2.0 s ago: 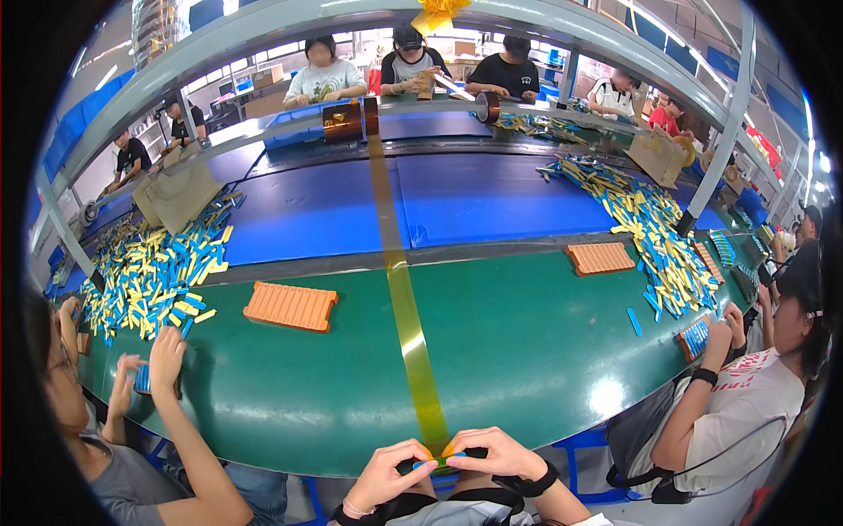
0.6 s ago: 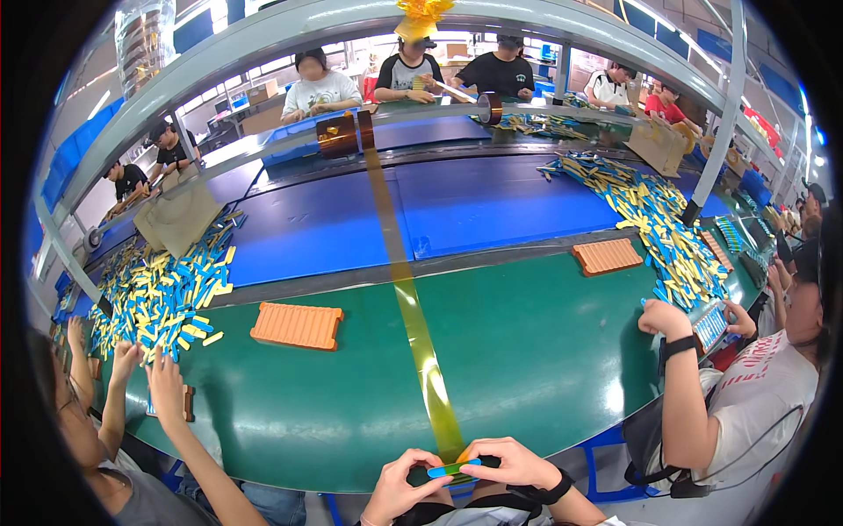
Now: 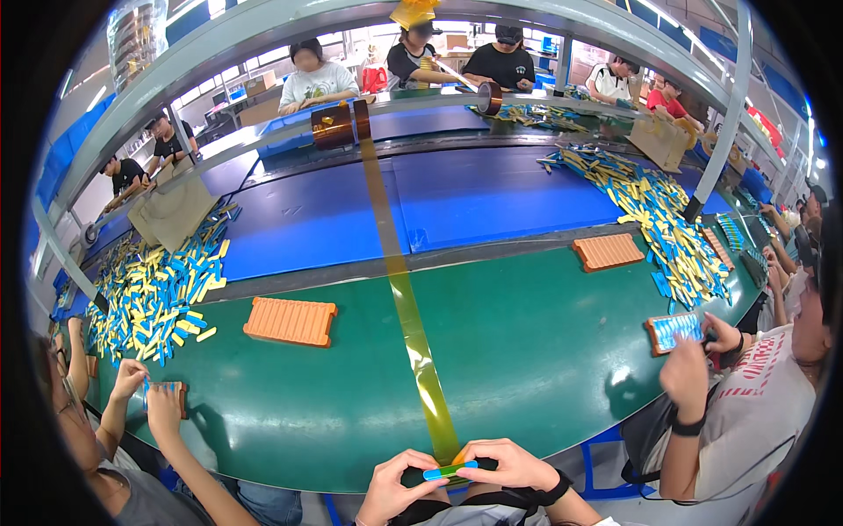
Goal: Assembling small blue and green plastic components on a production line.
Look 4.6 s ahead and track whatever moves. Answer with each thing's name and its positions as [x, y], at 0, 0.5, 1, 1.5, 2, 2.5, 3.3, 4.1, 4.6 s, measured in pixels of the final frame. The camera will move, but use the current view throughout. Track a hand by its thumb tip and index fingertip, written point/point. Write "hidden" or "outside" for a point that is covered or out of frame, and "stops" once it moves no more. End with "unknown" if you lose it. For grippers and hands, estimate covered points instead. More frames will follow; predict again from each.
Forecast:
amber tape strip with blue pieces attached: [450, 471] [446, 469] [427, 466] [420, 470] [406, 472] [389, 476] [441, 486] [477, 499] [476, 491]
orange grooved tray: [678, 331] [678, 331] [678, 331] [678, 331] [533, 359] [465, 417] [418, 400] [433, 422] [448, 422]
left hand: [445, 482]/[432, 468] [442, 477]/[430, 461] [426, 466]/[422, 460] [419, 465]/[412, 465] [402, 463]/[400, 461] [380, 468]/[382, 465] [443, 486]/[439, 485] [439, 487]/[415, 455] [453, 495]/[428, 462]
right hand: [463, 475]/[465, 470] [457, 478]/[459, 469] [437, 474]/[439, 464] [508, 468]/[522, 446] [549, 410]/[583, 364] [490, 474]/[524, 433] [453, 486]/[455, 487] [485, 496]/[486, 493] [491, 480]/[502, 469]

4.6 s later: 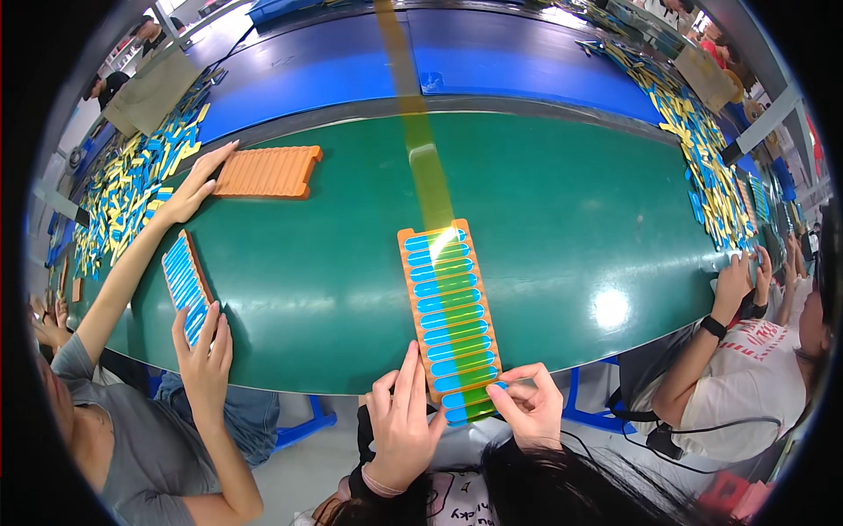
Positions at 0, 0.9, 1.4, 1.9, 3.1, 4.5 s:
amber tape strip with blue pieces attached: [472, 401] [473, 393] [459, 378] [456, 336] [397, 275] [427, 289]
orange grooved tray: [449, 309] [449, 309] [449, 309] [449, 309] [471, 336] [671, 154]
left hand: [444, 403]/[418, 358] [437, 402]/[464, 384] [438, 399]/[467, 373] [416, 130]/[425, 138] [343, 149]/[394, 164] [270, 302]/[252, 276]
right hand: [492, 390]/[506, 377] [509, 378]/[529, 371] [484, 369]/[495, 344] [472, 374]/[483, 344] [434, 298]/[447, 214] [440, 224]/[423, 239]

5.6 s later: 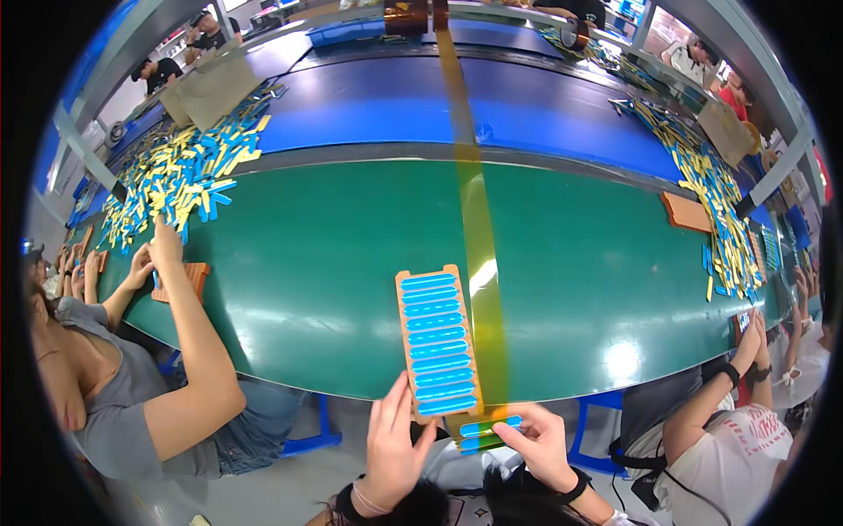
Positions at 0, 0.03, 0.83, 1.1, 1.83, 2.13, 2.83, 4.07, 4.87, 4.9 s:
amber tape strip with blue pieces attached: [490, 430] [490, 429] [539, 418] [534, 424] [530, 425] [532, 426] [493, 418] [492, 382] [490, 362] [492, 359]
orange grooved tray: [439, 343] [444, 346] [485, 336] stops
left hand: [434, 418]/[413, 376] [441, 428]/[418, 385] [483, 430]/[499, 411] [475, 428]/[498, 406] [472, 432]/[494, 413] [484, 430]/[504, 401] [462, 429]/[453, 365] [465, 422]/[502, 408] [485, 244]/[468, 214] [481, 212]/[460, 200]
right hand: [499, 428]/[497, 416] [496, 428]/[496, 415] [558, 411]/[578, 400] [550, 415]/[572, 405] [544, 416]/[566, 403] [546, 417]/[569, 405] [508, 412]/[530, 406] [510, 389]/[527, 368] stops

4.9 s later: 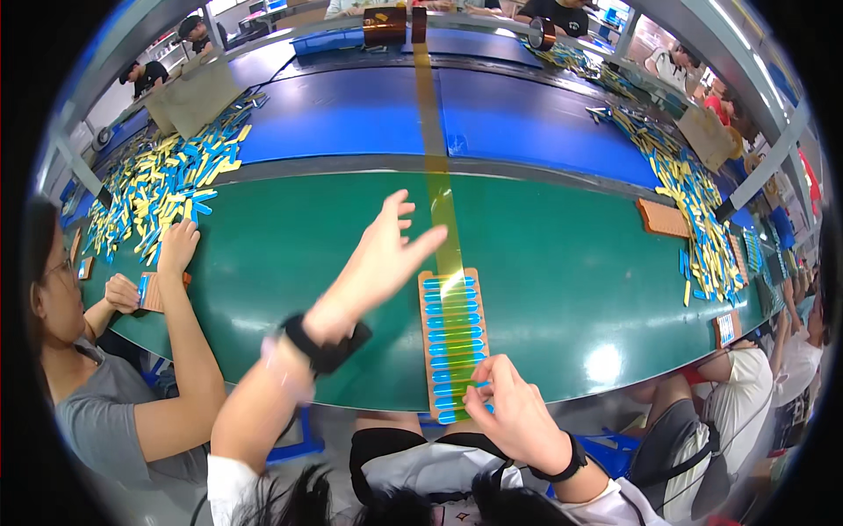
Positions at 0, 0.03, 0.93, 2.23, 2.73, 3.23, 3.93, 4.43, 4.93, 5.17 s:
amber tape strip with blue pieces attached: [457, 371] [458, 368] [460, 344] [453, 324] [451, 315] [455, 307] [456, 309] [459, 316] [457, 327] [460, 329]
orange grooved tray: [454, 345] [454, 345] [454, 345] [319, 209] [288, 195] stops
left hand: [449, 257]/[433, 227] [446, 225]/[427, 213] [449, 187]/[458, 197] [300, 204]/[303, 198] [404, 218]/[408, 205] [395, 224]/[412, 226] [374, 220]/[391, 220] [374, 223]/[390, 223] stops
right hand: [474, 394]/[491, 377] [473, 393]/[488, 377] [467, 238]/[487, 216] [460, 271]/[454, 285] [457, 272]/[456, 282] [466, 274]/[467, 287] [468, 274]/[468, 286] [471, 277]/[473, 291] stops

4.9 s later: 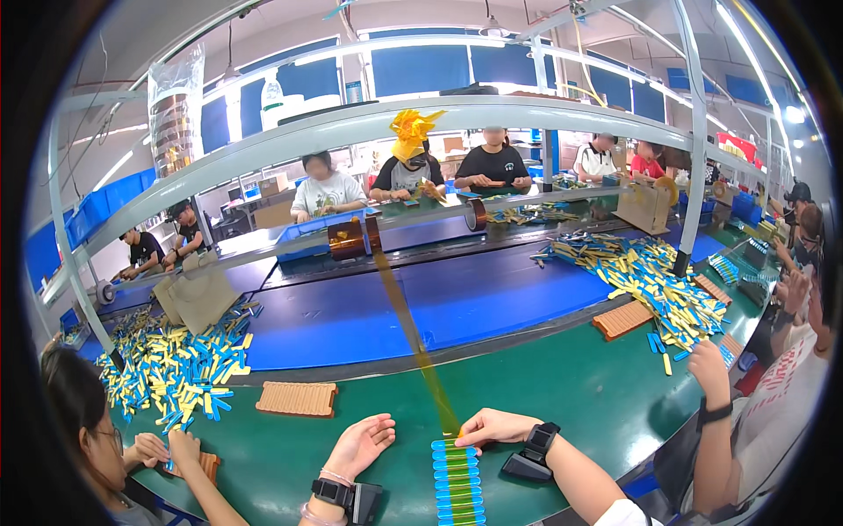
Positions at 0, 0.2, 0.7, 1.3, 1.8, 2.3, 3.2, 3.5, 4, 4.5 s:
left hand: [374, 419]/[387, 416] [373, 420]/[386, 418] [369, 419]/[372, 421] [365, 415]/[357, 434] stops

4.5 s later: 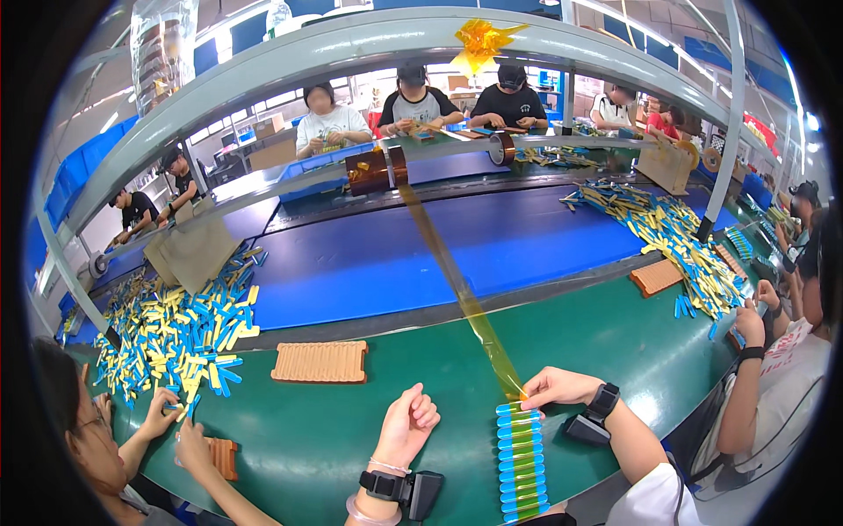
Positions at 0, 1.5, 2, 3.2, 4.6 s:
amber tape strip with blue pieces attached: [522, 459] [513, 456] [512, 456] [513, 463] [496, 463]
orange grooved tray: [752, 334] [752, 334] [752, 334] [752, 334] [591, 438]
left hand: [418, 383]/[411, 407] [403, 376]/[401, 398] [402, 374]/[398, 396] [496, 414]/[499, 415] [475, 417]/[481, 406]
right hand: [524, 406]/[528, 415] [514, 406]/[516, 414] [513, 404]/[515, 412] [514, 410]/[517, 410] [581, 502]/[634, 445]

